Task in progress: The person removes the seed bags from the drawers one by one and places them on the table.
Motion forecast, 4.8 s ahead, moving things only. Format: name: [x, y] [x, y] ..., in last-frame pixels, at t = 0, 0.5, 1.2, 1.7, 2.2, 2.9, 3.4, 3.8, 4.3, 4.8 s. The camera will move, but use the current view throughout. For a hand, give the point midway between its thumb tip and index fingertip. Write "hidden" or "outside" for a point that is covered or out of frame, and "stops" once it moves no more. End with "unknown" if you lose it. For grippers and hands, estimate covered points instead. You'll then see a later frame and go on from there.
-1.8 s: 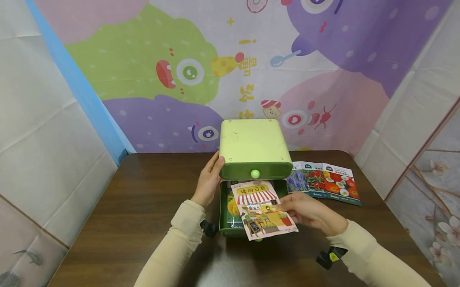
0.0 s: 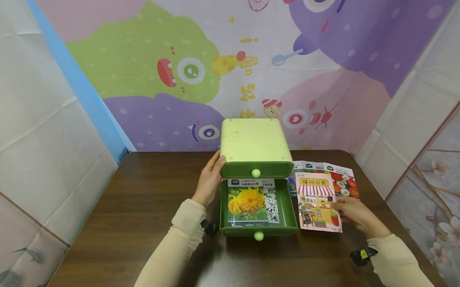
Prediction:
pink seed bag with striped awning picture: [318, 203] [311, 213] [310, 216] [310, 218] [310, 207] stops
right hand: [322, 201] [315, 212] [316, 216] [317, 217] [319, 205] [305, 178] [266, 191] [252, 198] [249, 200] [249, 201]

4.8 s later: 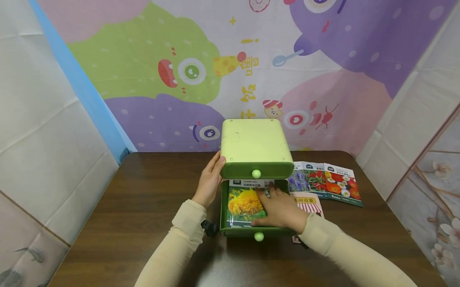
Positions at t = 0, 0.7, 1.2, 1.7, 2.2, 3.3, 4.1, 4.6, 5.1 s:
yellow flower seed bag: [246, 203] [243, 203] [242, 203] [243, 203] [243, 203] [244, 202] [250, 202] [255, 201] [265, 211]
right hand: [249, 202] [245, 200] [244, 198] [247, 193] [252, 188] [258, 202] [263, 198] [269, 197] [276, 204]

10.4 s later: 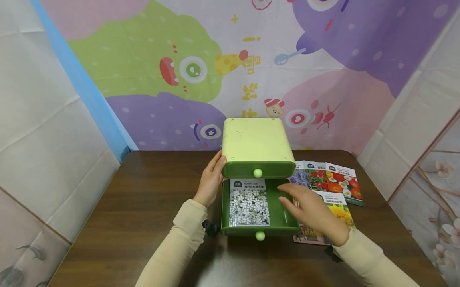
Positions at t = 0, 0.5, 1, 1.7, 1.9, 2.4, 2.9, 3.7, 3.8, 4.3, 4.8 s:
right hand: [274, 190] [258, 199] [251, 202] [249, 200] [248, 198] [249, 194] [249, 191] [256, 185] [257, 185] [259, 190] [256, 199]

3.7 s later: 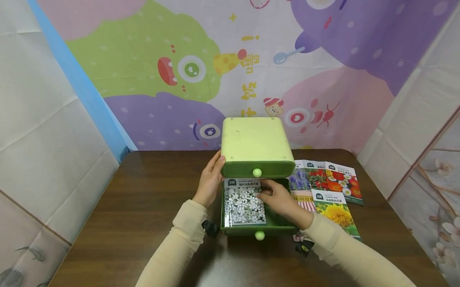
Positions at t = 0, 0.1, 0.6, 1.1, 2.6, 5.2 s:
white flower seed bag: [244, 203] [245, 202] [244, 203] [245, 203] [263, 205] hidden
right hand: [256, 184] [257, 184] [258, 190] [255, 198] [279, 195] unknown

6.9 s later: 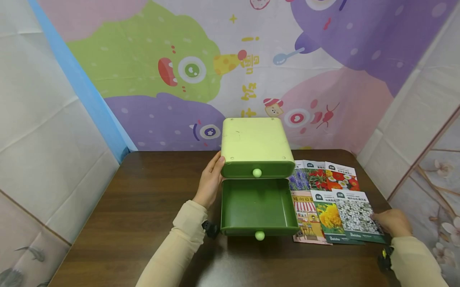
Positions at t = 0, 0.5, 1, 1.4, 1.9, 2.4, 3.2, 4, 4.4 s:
right hand: [366, 217] [362, 210] [338, 187] [312, 183] [281, 204] [263, 232] [258, 241] [254, 234] [255, 230]

